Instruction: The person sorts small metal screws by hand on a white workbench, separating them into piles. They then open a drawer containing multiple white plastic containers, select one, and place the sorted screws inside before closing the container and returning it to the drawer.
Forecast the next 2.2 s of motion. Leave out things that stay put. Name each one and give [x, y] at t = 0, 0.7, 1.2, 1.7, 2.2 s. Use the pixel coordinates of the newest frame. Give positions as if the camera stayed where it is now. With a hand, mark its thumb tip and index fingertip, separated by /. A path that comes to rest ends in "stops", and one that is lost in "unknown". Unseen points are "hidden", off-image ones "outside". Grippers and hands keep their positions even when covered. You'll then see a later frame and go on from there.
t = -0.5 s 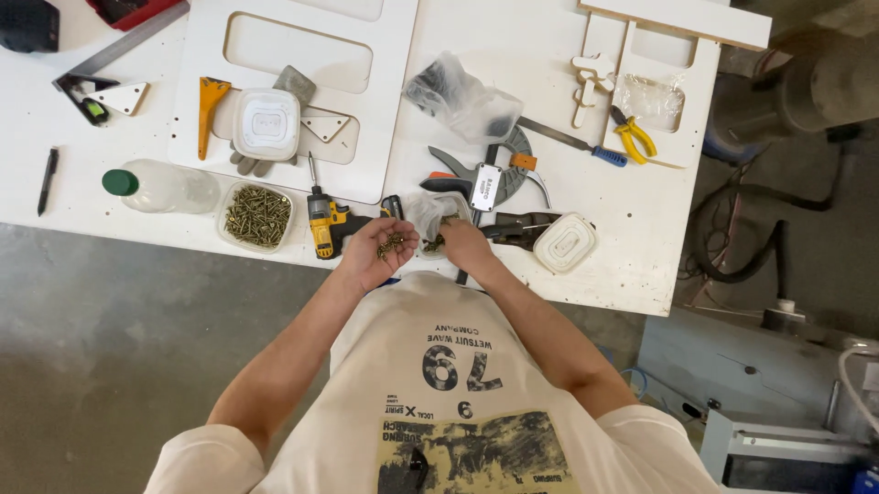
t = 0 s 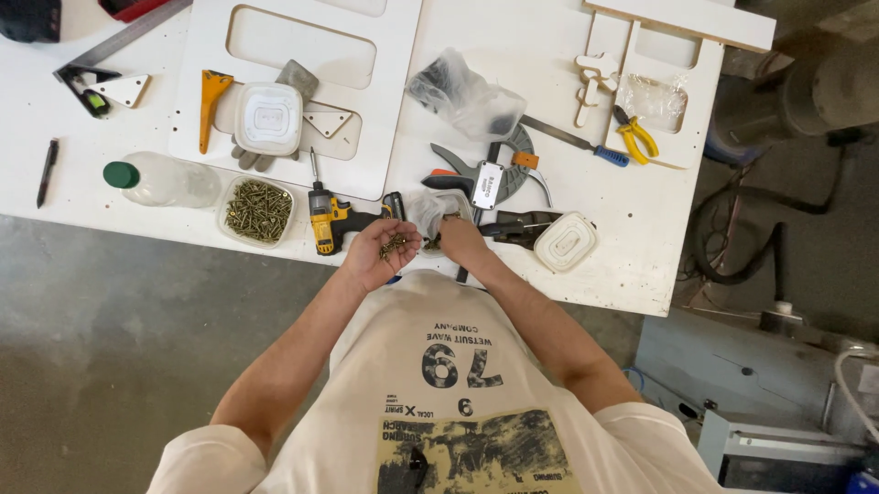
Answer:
handful of brass-colored screws: [393, 246] [399, 242] [407, 245] [417, 246] [418, 242]
small metal screw: hidden [456, 226] [455, 236] [441, 239] [448, 239]
left hand: [393, 221]/[413, 227] [398, 218]/[419, 225] [418, 221]/[442, 227] [424, 223]/[449, 227] [422, 220]/[450, 224]
right hand: [441, 240]/[445, 235] [460, 231]/[454, 226] [461, 238]/[459, 229] [445, 244]/[440, 234] [448, 241]/[445, 232]

